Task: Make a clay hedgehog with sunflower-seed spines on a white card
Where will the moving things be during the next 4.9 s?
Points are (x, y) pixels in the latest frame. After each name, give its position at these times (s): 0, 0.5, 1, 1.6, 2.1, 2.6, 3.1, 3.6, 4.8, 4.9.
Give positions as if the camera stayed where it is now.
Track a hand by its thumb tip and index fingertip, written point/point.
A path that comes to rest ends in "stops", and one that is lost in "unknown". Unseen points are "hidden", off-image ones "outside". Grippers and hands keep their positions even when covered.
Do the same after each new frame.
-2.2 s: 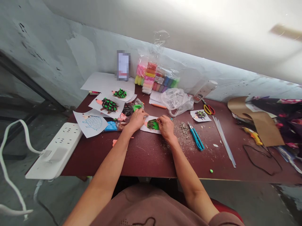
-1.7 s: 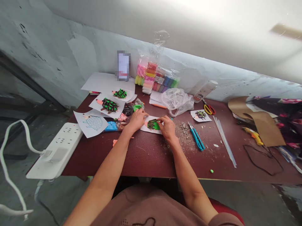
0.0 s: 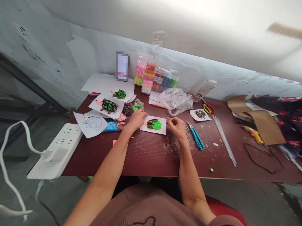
dark sunflower seed: (168, 121) (157, 121) (157, 122) (156, 121) hidden hidden hidden hidden hidden hidden
dark sunflower seed: hidden hidden hidden hidden (173, 122) (173, 122) (164, 118) (167, 115) (177, 124) (176, 124)
right hand: (169, 121)/(168, 124) (159, 123)/(156, 123) (158, 122)/(156, 123) (157, 122)/(155, 123) (174, 122)/(172, 123) (173, 123)/(172, 123) (165, 119)/(163, 120) (168, 117)/(166, 117) (179, 125)/(177, 124) (179, 124)/(177, 123)

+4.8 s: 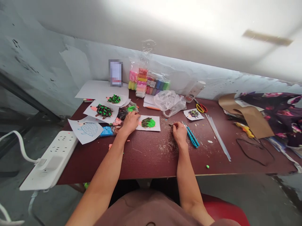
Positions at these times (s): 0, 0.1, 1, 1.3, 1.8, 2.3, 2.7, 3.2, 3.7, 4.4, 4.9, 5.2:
dark sunflower seed: (172, 124) (171, 124) (170, 122) (166, 122) (154, 121) (152, 121) (152, 121) (151, 121) (150, 121) hidden hidden hidden
left hand: (137, 117)/(141, 118) (137, 117)/(140, 118) (137, 117)/(140, 117) (137, 117)/(140, 116) (137, 116)/(140, 117) (139, 117)/(141, 116) (138, 117)/(142, 116) (138, 118)/(142, 117) (136, 119)/(142, 117) (136, 119)/(142, 117) (127, 114)/(131, 114) (123, 111)/(128, 110)
right hand: (174, 125)/(173, 125) (174, 124)/(173, 124) (171, 124)/(169, 122) (167, 123)/(166, 123) (156, 122)/(154, 122) (153, 120)/(151, 121) (152, 121)/(150, 122) (152, 121)/(150, 122) (151, 121)/(149, 123) (155, 120)/(153, 121) (148, 125)/(146, 127) (141, 132)/(141, 134)

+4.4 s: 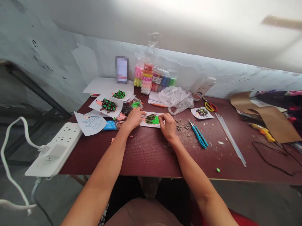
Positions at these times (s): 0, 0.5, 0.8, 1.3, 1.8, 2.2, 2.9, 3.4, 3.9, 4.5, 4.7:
small plastic bag of pink clay: (121, 116) hidden hidden hidden hidden (133, 106) (138, 113) (142, 113) (144, 113) stops
left hand: (141, 115)/(146, 114) (131, 110)/(136, 111) (128, 106)/(132, 106) (126, 106)/(130, 105) (123, 105)/(127, 103) (122, 95)/(126, 102) (147, 113)/(142, 115) (146, 110)/(144, 112) (145, 117)/(146, 113) (145, 115)/(138, 117) (147, 115)/(147, 114)
right hand: (159, 116)/(157, 118) (152, 122)/(150, 124) (144, 128)/(145, 131) (133, 124)/(132, 126) (125, 115)/(125, 118) (134, 108)/(134, 110) (141, 112)/(140, 114) (142, 110)/(145, 114) (149, 108)/(151, 114) (146, 111)/(148, 113) (145, 113)/(147, 115)

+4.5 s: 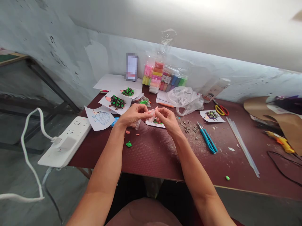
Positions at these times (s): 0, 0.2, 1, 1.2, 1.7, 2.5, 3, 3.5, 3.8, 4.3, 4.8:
small plastic bag of pink clay: (152, 114) (153, 114) (149, 109) (149, 108) (149, 108) (149, 109) (150, 108) (151, 108) (140, 104) hidden hidden
small pinch of pink clay: hidden hidden hidden hidden hidden hidden hidden hidden (156, 111) (159, 118) (158, 118)
left hand: (154, 115)/(146, 116) (156, 115)/(155, 113) (153, 105)/(148, 106) (155, 109)/(151, 108) (154, 105)/(150, 105) (156, 108)/(150, 108) (156, 109)/(152, 108) (156, 113)/(154, 107) (138, 107)/(143, 106) (153, 111)/(154, 115) (162, 117)/(158, 122)
right hand: (155, 110)/(156, 113) (154, 112)/(155, 114) (151, 112)/(153, 115) (154, 110)/(153, 114) (152, 113)/(152, 114) (153, 112)/(155, 115) (150, 114)/(148, 116) (153, 115)/(152, 117) (154, 111)/(155, 113) (159, 118)/(159, 119) (159, 118)/(158, 119)

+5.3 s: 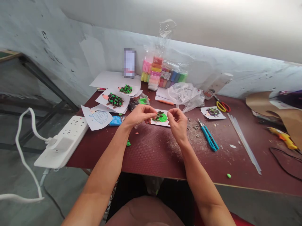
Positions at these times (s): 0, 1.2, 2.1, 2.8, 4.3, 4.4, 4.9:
small pinch of pink clay: (168, 112) (160, 114) (161, 115) (160, 115) (151, 107) (149, 108) hidden
left hand: (158, 115)/(157, 116) (160, 112)/(158, 114) (165, 117)/(160, 121) (164, 116)/(161, 119) (138, 101)/(141, 98) (133, 100)/(137, 98) (134, 106)/(138, 103)
right hand: (167, 112)/(167, 114) (164, 113)/(165, 115) (162, 115)/(159, 113) (161, 115)/(160, 115) (149, 108)/(148, 110) (149, 109)/(148, 110) (140, 109)/(138, 109)

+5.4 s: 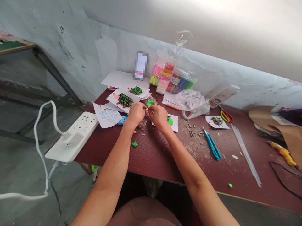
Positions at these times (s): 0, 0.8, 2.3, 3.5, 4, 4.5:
small plastic bag of pink clay: (147, 112) (147, 112) (157, 114) stops
left hand: (145, 109)/(148, 109) (142, 108)/(145, 108) (158, 113)/(158, 113) (158, 113)/(159, 110) (157, 114)/(160, 108) (159, 117)/(158, 113)
right hand: (149, 109)/(147, 110) (147, 111)/(146, 110) (158, 115)/(158, 117) (158, 116)/(155, 117) (155, 117)/(155, 116) (160, 117)/(159, 116)

